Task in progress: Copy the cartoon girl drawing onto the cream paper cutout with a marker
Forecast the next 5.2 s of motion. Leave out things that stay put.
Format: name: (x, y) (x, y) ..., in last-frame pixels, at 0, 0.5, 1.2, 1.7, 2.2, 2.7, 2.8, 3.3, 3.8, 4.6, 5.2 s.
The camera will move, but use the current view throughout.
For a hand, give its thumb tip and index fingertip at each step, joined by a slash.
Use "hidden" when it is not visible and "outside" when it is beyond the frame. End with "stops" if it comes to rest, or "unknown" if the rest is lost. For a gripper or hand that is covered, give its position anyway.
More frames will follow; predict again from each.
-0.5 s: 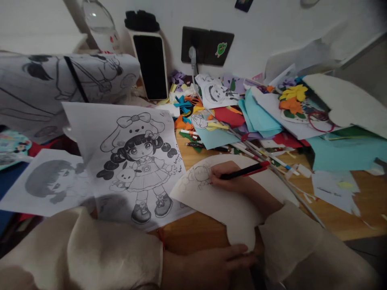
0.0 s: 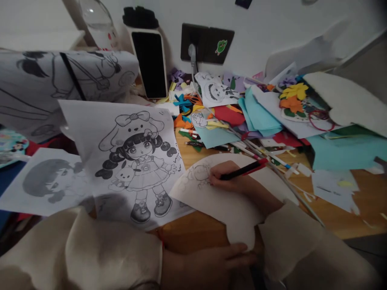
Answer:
left hand: (218, 287)/(218, 285) (212, 257)/(202, 258) (218, 289)/(219, 286) (218, 288)/(219, 284) (215, 286)/(216, 286) (215, 284)/(217, 285) (214, 284)/(215, 284) (214, 289)/(215, 286) (214, 289)/(215, 283) stops

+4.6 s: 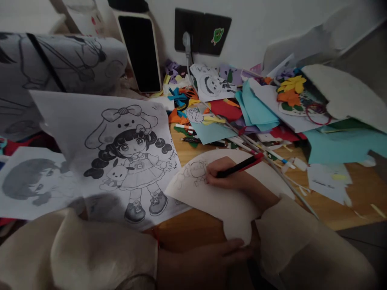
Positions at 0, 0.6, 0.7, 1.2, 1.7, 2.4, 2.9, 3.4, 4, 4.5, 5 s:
black and red marker pen: (236, 168) (238, 168) (237, 168) (238, 167) (230, 168) (229, 172) (238, 164) (236, 167) (235, 167) (230, 162) (230, 170)
left hand: (213, 281)/(211, 277) (212, 281)/(214, 277) (214, 283)/(215, 279) (214, 284)/(216, 282) (215, 282)/(215, 282) (213, 283)/(206, 277) (214, 279)/(203, 273) (213, 283)/(210, 275) (216, 281)/(216, 277) (219, 281)/(207, 268) (220, 276)/(221, 273)
right hand: (209, 180)/(222, 180) (209, 179)/(223, 179) (208, 178)/(223, 179) (208, 177)/(222, 178) (197, 180)/(213, 182) (198, 181)/(215, 183) (206, 176)/(223, 178) (207, 178)/(222, 179) (207, 178)/(222, 180) (202, 178)/(209, 179) (198, 181)/(212, 182)

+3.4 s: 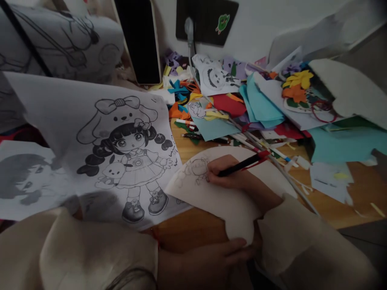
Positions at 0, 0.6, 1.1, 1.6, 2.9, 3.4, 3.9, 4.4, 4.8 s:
black and red marker pen: (241, 165) (239, 166) (235, 160) (234, 168) (234, 169) (240, 162) (248, 163) (245, 167) (245, 168)
left hand: (213, 281)/(211, 274) (217, 280)/(217, 276) (220, 280)/(208, 267) (221, 275)/(221, 271) (219, 279)/(219, 275) (216, 281)/(213, 275) (217, 277)/(216, 275) (217, 275)/(217, 272) (216, 276)/(214, 275)
right hand: (209, 176)/(225, 177) (209, 176)/(226, 178) (205, 176)/(212, 177) (200, 179)/(215, 180) (201, 178)/(217, 181) (205, 167)/(217, 172) (209, 177)/(225, 175) (211, 175)/(228, 177) (210, 176)/(227, 179)

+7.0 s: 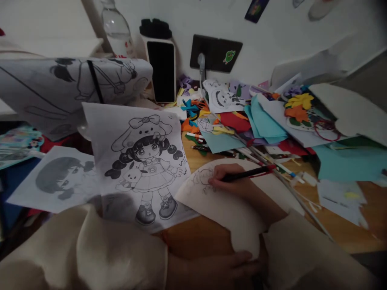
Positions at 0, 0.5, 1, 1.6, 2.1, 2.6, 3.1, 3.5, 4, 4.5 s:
left hand: outside/(223, 287) outside/(223, 288) outside/(216, 282) outside unknown
right hand: (211, 181)/(221, 184) (211, 183)/(227, 187) (211, 183)/(226, 188) (210, 184)/(226, 189) (211, 186)/(226, 189) (211, 183)/(227, 187) (212, 185)/(227, 188) (211, 186)/(227, 190) stops

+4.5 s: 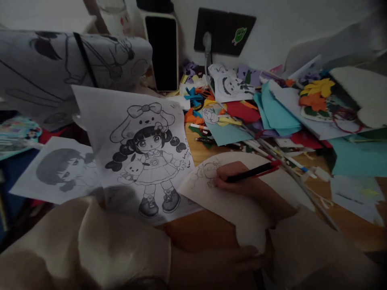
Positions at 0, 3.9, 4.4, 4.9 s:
black and red marker pen: (249, 173) (263, 162) (253, 171) (246, 181)
left hand: outside/(229, 286) (234, 267)/(245, 256) outside/(252, 279) (240, 287)/(230, 272)
right hand: (215, 181)/(231, 185) (226, 164)/(239, 171) (214, 178)/(230, 185) (212, 184)/(230, 187)

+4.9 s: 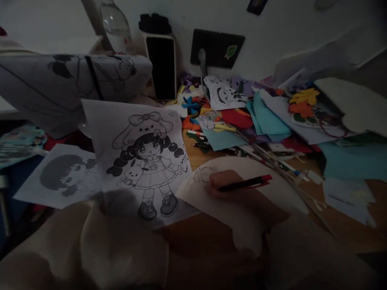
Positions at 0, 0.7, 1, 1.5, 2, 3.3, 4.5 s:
black and red marker pen: (241, 184) (241, 175) (243, 173) (238, 173) (238, 174) (239, 175) (240, 179)
left hand: outside/(228, 278) outside/(236, 287) outside/(232, 289) outside/(227, 289) outside outside outside/(227, 285)

